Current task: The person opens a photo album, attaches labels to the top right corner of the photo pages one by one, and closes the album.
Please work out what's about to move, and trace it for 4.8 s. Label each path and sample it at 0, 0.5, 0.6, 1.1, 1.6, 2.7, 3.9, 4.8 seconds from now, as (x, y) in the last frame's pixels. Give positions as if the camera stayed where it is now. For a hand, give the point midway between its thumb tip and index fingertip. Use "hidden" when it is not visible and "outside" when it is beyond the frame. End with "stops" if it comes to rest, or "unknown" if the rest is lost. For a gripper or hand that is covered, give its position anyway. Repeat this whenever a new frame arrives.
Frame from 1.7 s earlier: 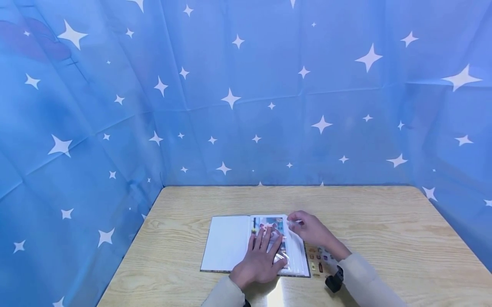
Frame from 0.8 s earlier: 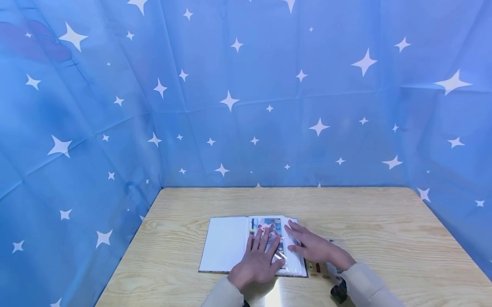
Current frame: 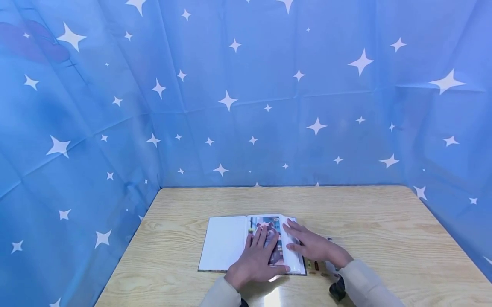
left hand: (289, 249) (287, 248) (287, 247) (283, 242) (272, 238) (224, 235) (213, 237) (214, 242)

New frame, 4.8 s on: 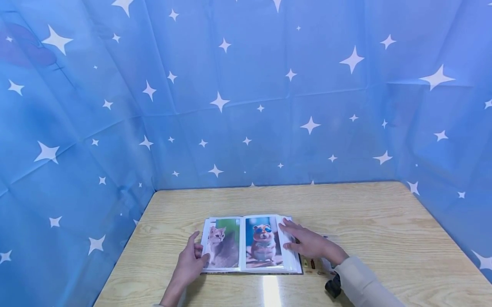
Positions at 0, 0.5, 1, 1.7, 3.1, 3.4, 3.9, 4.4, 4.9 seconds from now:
left hand: (210, 244) (222, 246) (243, 250) unknown

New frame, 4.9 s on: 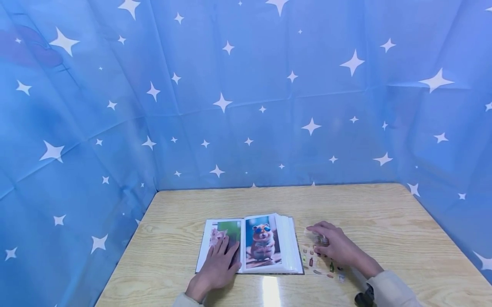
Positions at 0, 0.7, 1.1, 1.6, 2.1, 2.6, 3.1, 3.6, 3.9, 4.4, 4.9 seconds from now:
clear sticker sheet: (321, 258) (323, 259) (323, 258) (321, 258) (316, 259) (310, 262) stops
left hand: (245, 252) (255, 249) (274, 244) (299, 240) (311, 243) stops
right hand: (317, 239) (323, 232) (322, 229) (315, 229) (315, 231) (311, 236) (311, 240) (311, 239) (312, 240) (312, 242) (314, 244)

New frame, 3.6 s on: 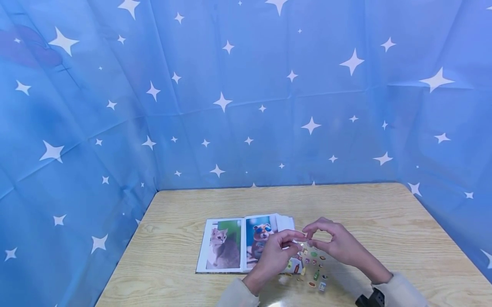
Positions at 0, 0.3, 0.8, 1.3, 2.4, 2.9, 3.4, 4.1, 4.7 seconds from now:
clear sticker sheet: (308, 263) (308, 263) (309, 263) (309, 264) (313, 266) (321, 267) stops
left hand: (310, 243) (310, 243) (310, 244) (310, 244) (309, 244) (317, 246) (319, 248) (314, 243) (309, 236)

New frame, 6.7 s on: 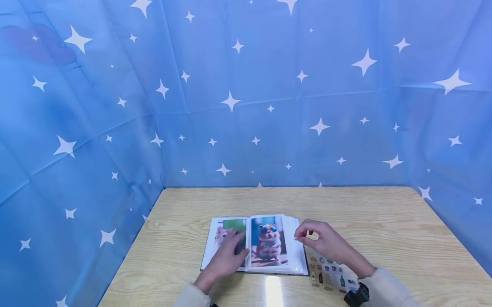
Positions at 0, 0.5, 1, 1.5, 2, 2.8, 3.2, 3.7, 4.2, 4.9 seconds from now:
small sticker label: (296, 239) (287, 239) (274, 238) (263, 226) (252, 220) (245, 219) (243, 220) stops
right hand: (303, 240) (294, 240) (280, 238) (269, 227) (258, 220) (250, 216) (249, 217) stops

